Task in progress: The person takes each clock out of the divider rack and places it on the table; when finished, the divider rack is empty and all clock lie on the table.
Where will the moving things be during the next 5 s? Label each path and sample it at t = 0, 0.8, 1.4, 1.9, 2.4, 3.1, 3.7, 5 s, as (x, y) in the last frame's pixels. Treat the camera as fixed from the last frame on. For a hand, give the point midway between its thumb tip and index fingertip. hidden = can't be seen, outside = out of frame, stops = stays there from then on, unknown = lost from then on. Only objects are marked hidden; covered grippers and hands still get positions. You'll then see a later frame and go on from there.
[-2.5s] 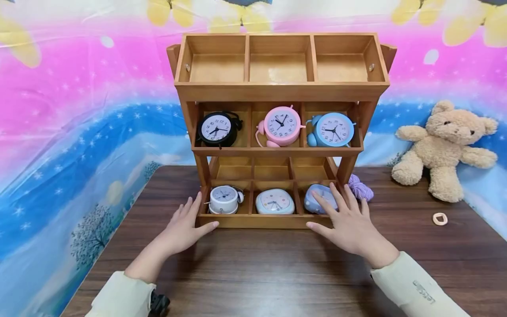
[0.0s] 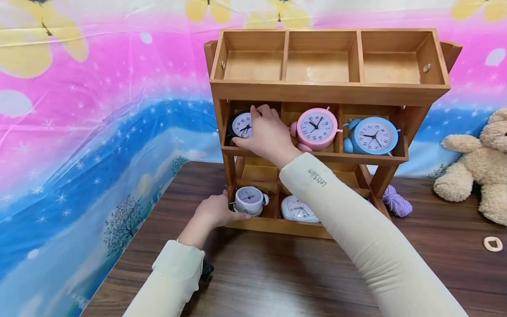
black twin-bell alarm clock: (246, 127) (242, 135) (242, 187) (247, 231) (244, 249) (241, 253) stops
right hand: (238, 124) (233, 132) (233, 184) (237, 225) (235, 243) (234, 246) (233, 248) (254, 169)

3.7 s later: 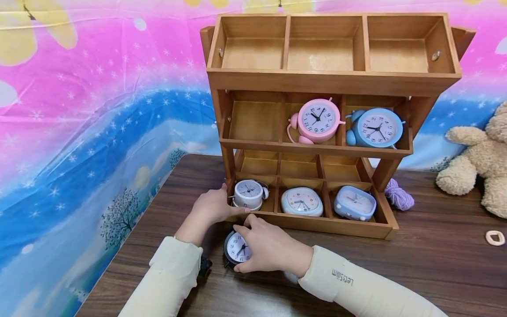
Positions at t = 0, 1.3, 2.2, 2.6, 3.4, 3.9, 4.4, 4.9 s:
pink twin-bell alarm clock: (318, 122) (318, 122) (316, 120) (317, 120) (316, 115) (310, 150) (304, 206) (303, 236)
right hand: (232, 242) (253, 162) (296, 118) (300, 119) (300, 112) (293, 141) (287, 198) (286, 230)

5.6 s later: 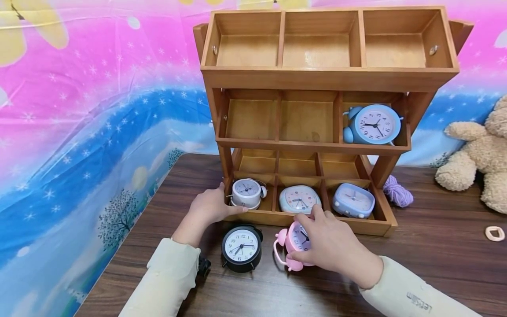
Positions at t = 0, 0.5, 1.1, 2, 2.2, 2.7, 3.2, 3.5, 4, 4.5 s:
right hand: (285, 235) (285, 235) (286, 238) (291, 190) (302, 167) (333, 125) (358, 116) (361, 119) (364, 120) (368, 112)

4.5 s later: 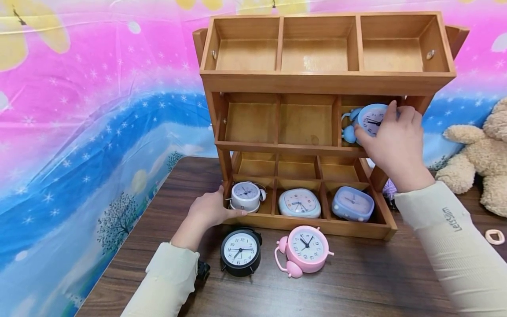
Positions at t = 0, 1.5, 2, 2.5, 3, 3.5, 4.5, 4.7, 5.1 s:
blue twin-bell alarm clock: (374, 123) (374, 170) (371, 203) (372, 232) (374, 245) (375, 251) (377, 255) stops
right hand: (366, 115) (358, 159) (354, 193) (353, 220) (355, 235) (358, 243) stops

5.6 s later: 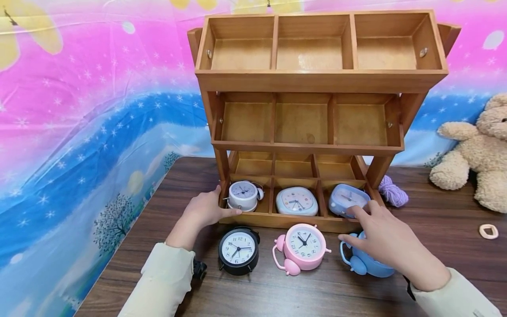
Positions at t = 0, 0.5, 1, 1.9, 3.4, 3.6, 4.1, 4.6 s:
white twin-bell alarm clock: (243, 195) (243, 195) (243, 195) (243, 195) (244, 196) (245, 194) (247, 190) (250, 204)
right hand: (333, 224) (300, 209) (277, 201) (239, 192) (232, 187) (234, 184) (238, 184) (240, 199)

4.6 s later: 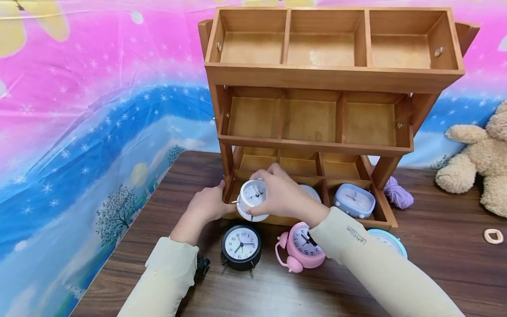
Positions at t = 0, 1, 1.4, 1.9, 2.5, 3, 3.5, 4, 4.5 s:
white twin-bell alarm clock: (254, 200) (244, 265) (239, 283) (235, 296) stops
right hand: (244, 195) (234, 257) (227, 276) (222, 292) (223, 295) (224, 295) (219, 283) (225, 250) (256, 204)

